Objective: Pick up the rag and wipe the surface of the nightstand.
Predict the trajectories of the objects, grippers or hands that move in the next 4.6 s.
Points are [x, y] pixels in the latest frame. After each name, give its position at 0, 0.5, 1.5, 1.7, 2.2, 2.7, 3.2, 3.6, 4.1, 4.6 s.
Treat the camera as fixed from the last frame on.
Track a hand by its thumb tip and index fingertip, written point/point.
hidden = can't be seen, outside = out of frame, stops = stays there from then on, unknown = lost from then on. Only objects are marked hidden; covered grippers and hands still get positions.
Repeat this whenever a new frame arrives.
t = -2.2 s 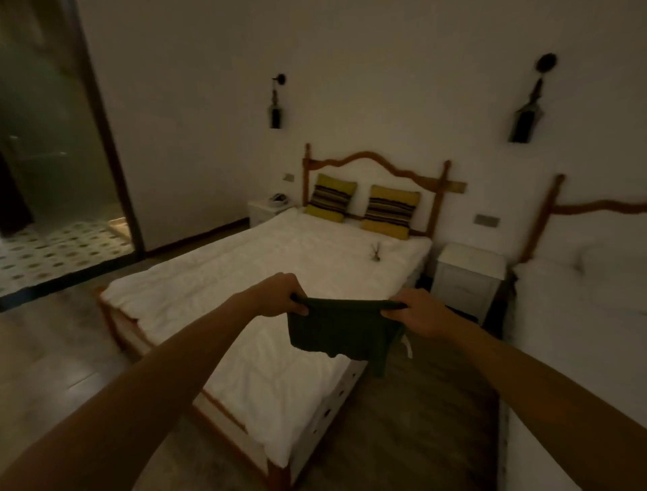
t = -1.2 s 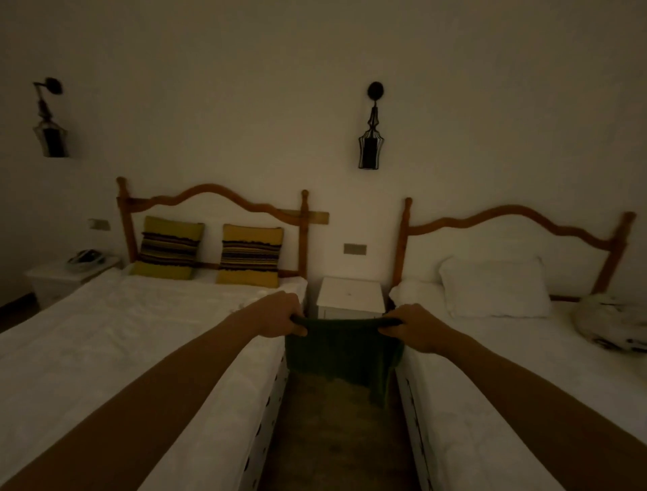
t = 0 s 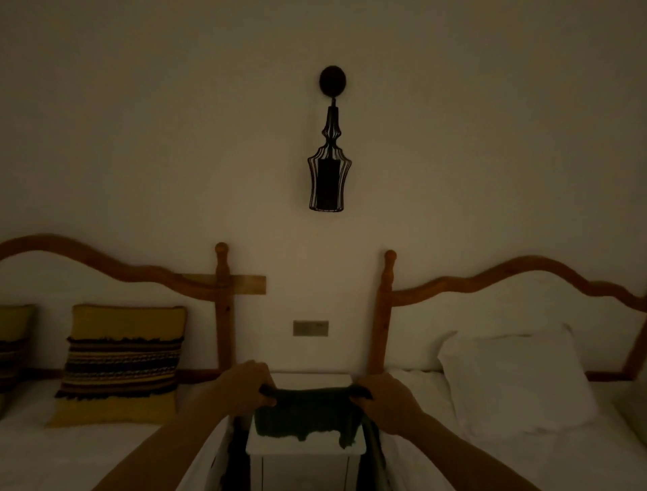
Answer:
dark green rag: [309, 412] [276, 402] [268, 428] [269, 426] [272, 403] [289, 390] [287, 424] [295, 389] [309, 429] [313, 391]
left hand: [276, 398]/[273, 395] [252, 400]/[250, 399] [247, 419]/[248, 423] [247, 424]/[248, 425] [244, 407]/[244, 407] [268, 395]/[262, 390] [270, 394]/[261, 390] [277, 406]/[276, 393] [285, 403]/[282, 396] [292, 403]/[284, 392]
right hand: [351, 392]/[348, 397] [304, 391]/[308, 396] [292, 419]/[293, 417] [268, 435]/[261, 421] [252, 411]/[248, 404] [278, 388]/[281, 379] [268, 432]/[267, 419] [283, 388]/[282, 380] [295, 440]/[296, 424] [301, 391]/[299, 382]

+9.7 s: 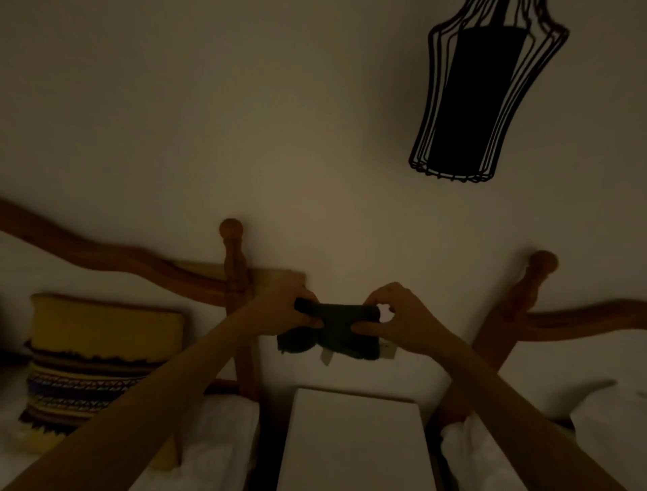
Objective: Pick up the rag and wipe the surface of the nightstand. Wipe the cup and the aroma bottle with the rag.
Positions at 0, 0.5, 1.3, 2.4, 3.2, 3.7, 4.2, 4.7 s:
dark green rag: [334, 329] [326, 335] [327, 305] [312, 282] [177, 384] [151, 476] [178, 486] [180, 426]
white cup with handle: outside outside outside outside outside outside outside [118, 457]
left hand: [322, 321]/[320, 317] [339, 325]/[338, 311] [323, 290]/[325, 285] [299, 292]/[292, 272] [169, 392]/[163, 393] outside outside [139, 458]/[114, 442]
right hand: [354, 326]/[362, 312] [336, 275]/[330, 280] [334, 299]/[335, 285] [324, 274]/[324, 259] [169, 388]/[186, 372] [146, 474]/[158, 453] [174, 488]/[178, 473] [174, 428]/[176, 411]

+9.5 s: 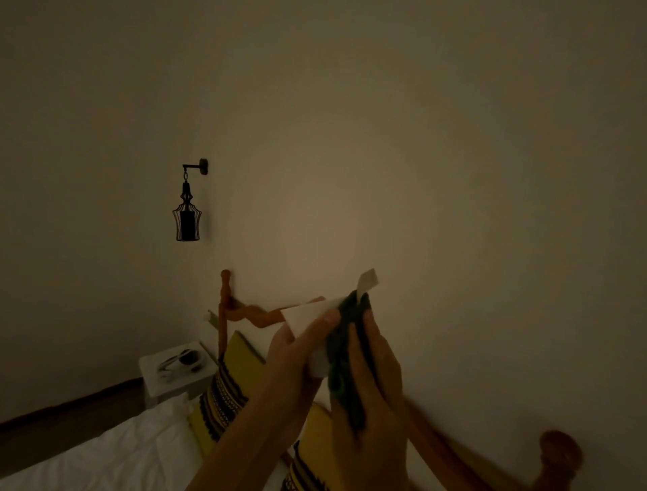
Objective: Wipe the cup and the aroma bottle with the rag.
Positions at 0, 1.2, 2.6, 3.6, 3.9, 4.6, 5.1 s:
dark green rag: [349, 354] [352, 387] [399, 376] [351, 467] outside outside outside
white cup with handle: [314, 332] [302, 341] [321, 396] [309, 435] outside outside outside
left hand: [338, 321]/[350, 318] [309, 330]/[317, 313] [346, 430]/[331, 355] [330, 452]/[309, 400] outside outside outside
right hand: [340, 366]/[358, 319] [335, 386]/[352, 346] [395, 356]/[389, 340] [320, 449]/[321, 431] outside outside outside

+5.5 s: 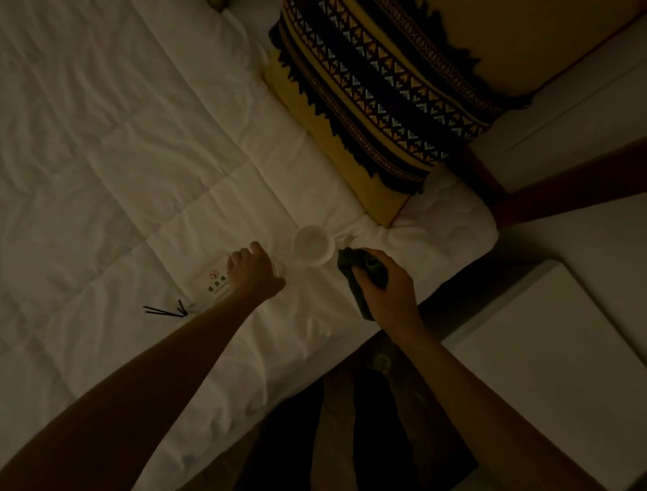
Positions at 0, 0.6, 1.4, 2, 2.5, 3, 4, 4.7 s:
dark green rag: [361, 276] [411, 210] hidden hidden hidden hidden hidden hidden
white cup with handle: [265, 266] [248, 200] hidden hidden hidden hidden hidden hidden
left hand: [286, 284]/[252, 249] [287, 235]/[232, 164] unknown
right hand: [354, 269]/[357, 251] [399, 194]/[406, 157] unknown

